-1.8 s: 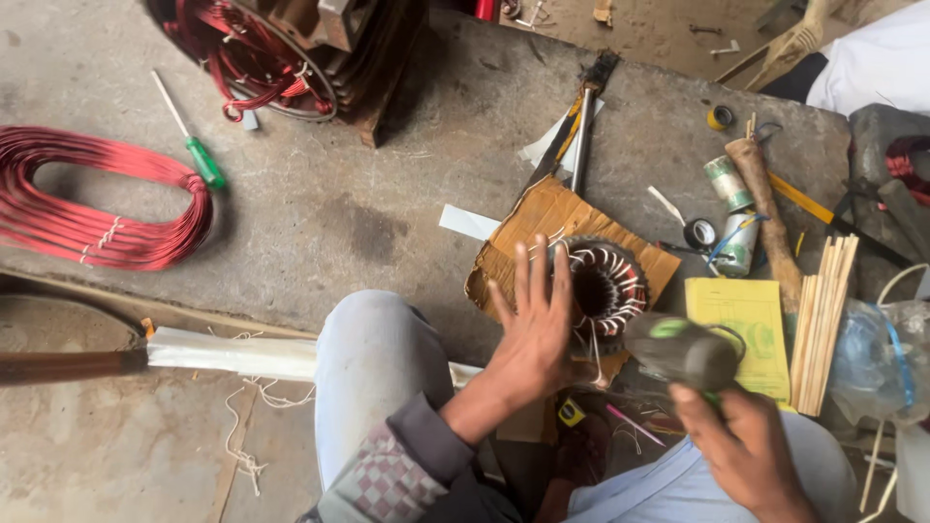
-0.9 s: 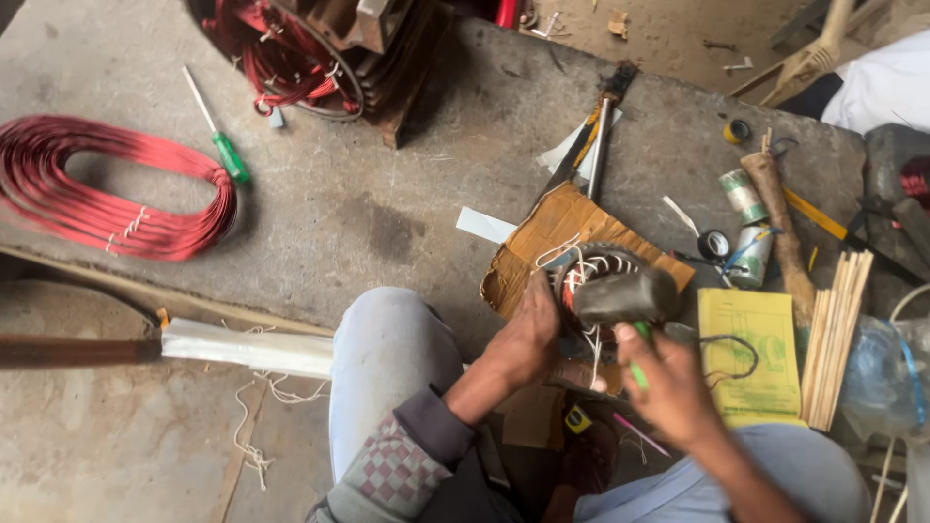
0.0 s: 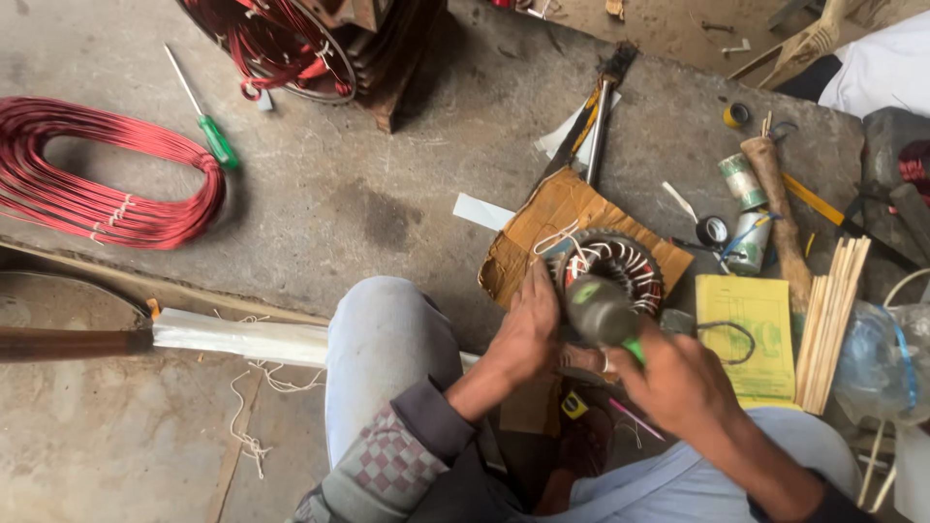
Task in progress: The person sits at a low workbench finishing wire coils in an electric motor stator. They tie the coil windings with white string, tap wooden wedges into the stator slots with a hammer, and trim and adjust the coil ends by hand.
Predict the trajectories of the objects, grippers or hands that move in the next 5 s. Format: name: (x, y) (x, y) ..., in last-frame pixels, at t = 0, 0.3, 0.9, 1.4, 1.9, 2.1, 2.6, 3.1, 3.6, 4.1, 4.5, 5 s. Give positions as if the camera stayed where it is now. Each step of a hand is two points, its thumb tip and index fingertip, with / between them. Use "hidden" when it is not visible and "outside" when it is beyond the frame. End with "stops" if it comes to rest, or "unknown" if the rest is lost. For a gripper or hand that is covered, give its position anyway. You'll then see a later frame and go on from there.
mallet with green handle: (609, 321) (625, 308) (644, 318) (763, 275) (726, 288) stops
white lacing string: (604, 357) (602, 344) (601, 339) (610, 322) (626, 342) (612, 332) (600, 319) (628, 308) (631, 301) (595, 330) (605, 348) (602, 340)
left hand: (576, 335)/(534, 257) (576, 341)/(538, 255) (588, 347)/(540, 252) (612, 331)/(568, 239) (622, 357)/(608, 339) (616, 357)/(604, 343) (607, 268)/(568, 215) (595, 274)/(554, 251) (593, 289)/(564, 247) (602, 286)/(563, 237) (613, 333)/(566, 232) (616, 328)/(571, 251)
right hand: (622, 353)/(636, 329) (629, 327)/(640, 339) (648, 341)/(636, 353) (729, 300)/(743, 312) (664, 295)/(654, 314) (623, 322)/(626, 336) (602, 322)/(604, 350) (639, 259)/(627, 284) (647, 280)/(655, 311) (616, 356)/(619, 366) (586, 414)/(604, 367) (613, 312)/(611, 314)

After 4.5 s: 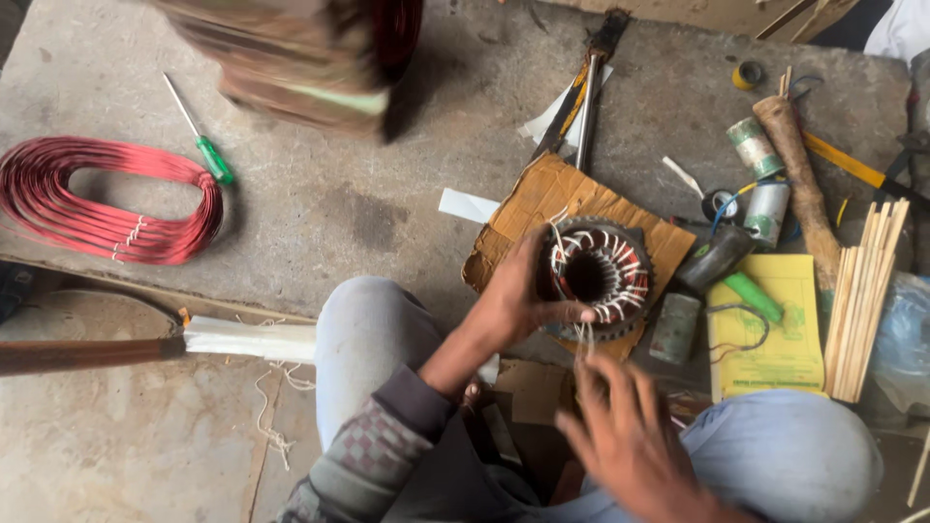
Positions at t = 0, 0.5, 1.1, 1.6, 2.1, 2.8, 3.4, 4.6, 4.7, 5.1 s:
white lacing string: (584, 338) (580, 331) (589, 329) (590, 327) (607, 305) (602, 320) (600, 309) (576, 336) (572, 331) (573, 326)
left hand: (592, 323)/(544, 221) (595, 317)/(544, 240) (594, 322)/(549, 235) (593, 322)/(548, 239) (592, 318)/(559, 240) (590, 324)/(585, 305) (584, 307)/(579, 288) (571, 306)/(569, 301) (564, 301)/(568, 299) (563, 292)/(561, 295)
right hand: (566, 407)/(584, 359) (596, 301)/(598, 302) (593, 298)/(585, 266) (600, 305)/(602, 278) (612, 293)/(612, 281) (600, 327)/(620, 325) (588, 330)/(584, 344) outside outside outside

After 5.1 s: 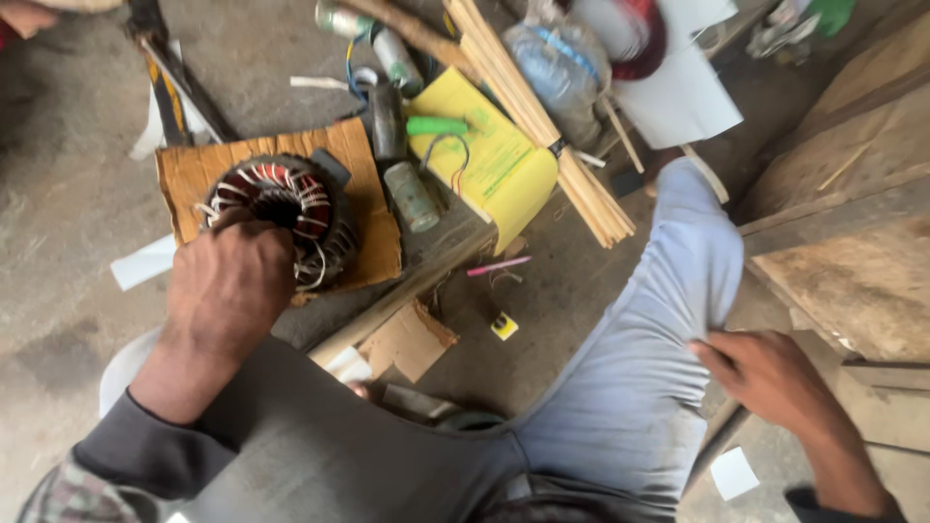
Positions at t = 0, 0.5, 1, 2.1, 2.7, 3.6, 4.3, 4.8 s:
bundle of wooden sticks: (539, 123) (539, 123) (558, 122) (487, 57) stops
small yellow packet: (504, 325) (504, 325) (504, 325) (504, 325) (504, 325) (504, 325) (594, 318) (582, 2)
left hand: (266, 249)/(271, 254) (280, 251)/(286, 231) (267, 252)/(274, 245) (280, 256)/(280, 230) (274, 249)/(273, 224) (276, 251)/(272, 230) (283, 257)/(288, 238) (283, 242)/(283, 230)
right hand: (695, 344)/(709, 344) (629, 274)/(643, 275) (578, 251)/(596, 240) (598, 117)/(568, 137) (654, 256)/(685, 288) (523, 383)/(537, 353) (578, 326)/(577, 307) outside

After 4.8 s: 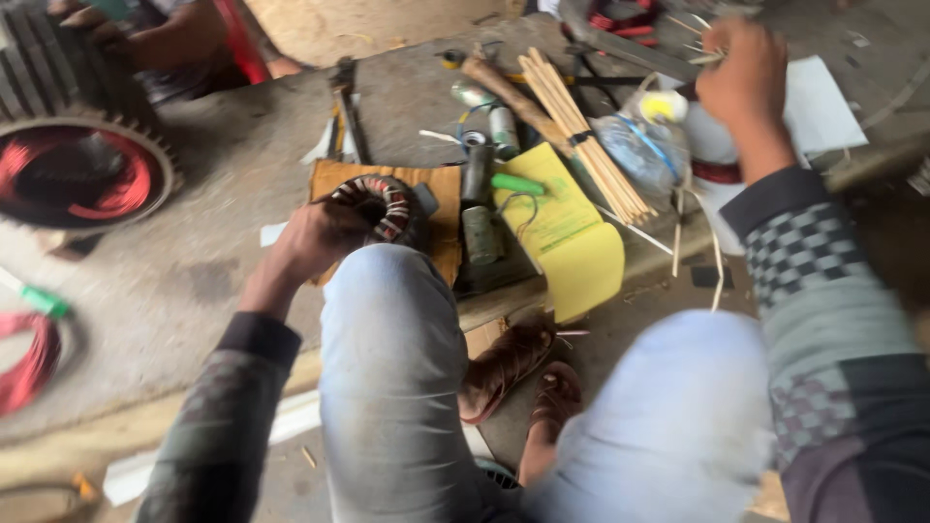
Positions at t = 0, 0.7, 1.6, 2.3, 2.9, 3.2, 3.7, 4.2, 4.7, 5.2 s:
white lacing string: (373, 257) (374, 256) (381, 262) (382, 253) (410, 257) (387, 223) (377, 235) (377, 222) (383, 231) (384, 240)
small yellow packet: (663, 106) (829, 236) hidden hidden hidden hidden hidden hidden hidden hidden
left hand: (367, 237)/(370, 229) (380, 243)/(380, 227) (369, 261)/(374, 250) (375, 249)/(365, 232) (373, 261)/(374, 245) (371, 258)/(375, 247) (369, 263)/(374, 254) (370, 229)/(327, 182) (381, 228)/(339, 179) (375, 218)/(343, 199)
right hand: (705, 65)/(696, 41) (621, 165)/(625, 152) (388, 255)/(412, 247) (383, 240)/(389, 239) (411, 273)/(423, 292) (375, 213)/(379, 233) (379, 192)/(379, 205) (356, 204)/(382, 215) (350, 203)/(381, 212) (354, 210)/(386, 213)

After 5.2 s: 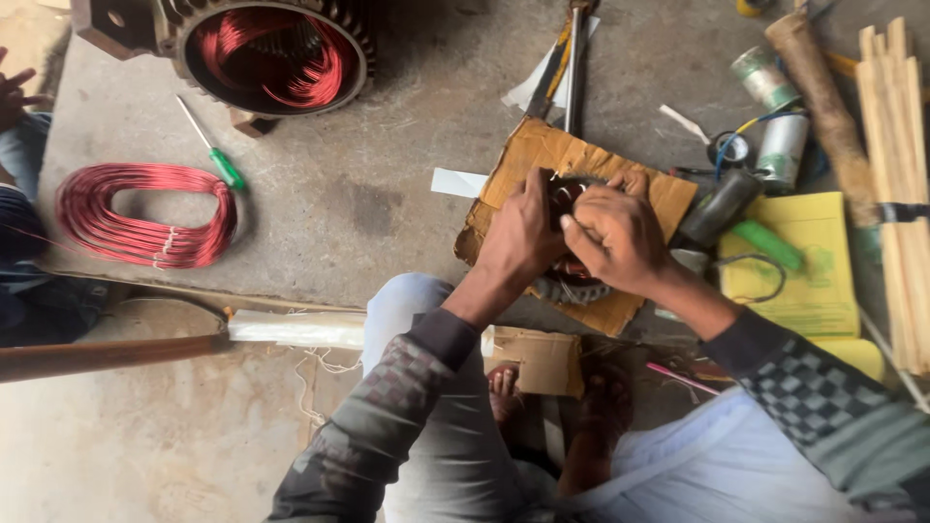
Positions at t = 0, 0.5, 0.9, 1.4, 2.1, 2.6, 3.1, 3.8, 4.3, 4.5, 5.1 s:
white lacing string: (585, 281) (585, 298) (580, 306) (575, 299) (592, 291) (594, 287) (594, 267) (584, 255) (612, 273) (601, 267) (580, 291)
left hand: (572, 226)/(543, 184) (562, 271)/(546, 247) (570, 287)/(578, 273) (573, 280)/(551, 265) (572, 278)/(551, 260) (575, 281)/(553, 260) (572, 276)/(552, 262) (576, 275)/(555, 258) (575, 285)/(573, 261) (573, 284)/(572, 266) (548, 298)/(549, 265)
right hand: (562, 226)/(598, 244) (578, 320)/(595, 328) (562, 386)/(572, 338) (592, 255)/(611, 253) (585, 259)/(583, 229) (581, 246)/(579, 234) (588, 263)/(590, 244) (607, 251)/(618, 241) (614, 280)/(628, 309) (604, 265)/(604, 280) (582, 286)/(568, 313)

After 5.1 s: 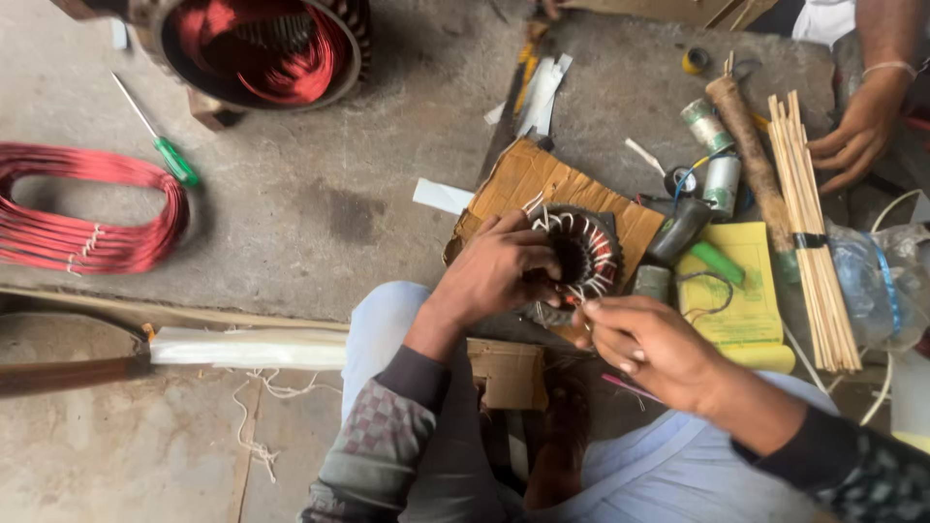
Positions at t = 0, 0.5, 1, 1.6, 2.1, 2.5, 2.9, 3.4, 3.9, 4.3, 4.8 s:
mallet with green handle: (692, 244) (692, 244) (692, 244) (692, 244) (692, 244) (692, 244) (692, 244) (691, 234) (800, 178) (629, 276) (606, 293)
white lacing string: (583, 301) (585, 276) (584, 280) (579, 284) (584, 284) (589, 284) (583, 339) (588, 289) (597, 334) (595, 338) (593, 346)
left hand: (552, 308)/(552, 276) (546, 208)/(537, 198) (558, 214)/(542, 202) (559, 270)/(549, 195) (560, 248)/(539, 214) (532, 261)/(519, 196) (572, 335)/(598, 305) (582, 276)/(590, 253) (617, 371)/(504, 278) (609, 369)/(492, 285) (605, 377)/(495, 283)
right hand: (584, 296)/(571, 322) (596, 236)/(581, 251) (589, 243)/(592, 272) (563, 231)/(567, 255) (560, 238)/(587, 256) (585, 267)/(576, 276) (594, 364)/(596, 358) (691, 250)/(705, 225) (771, 208)/(797, 189) (640, 308)/(647, 288) (604, 310)/(624, 301)

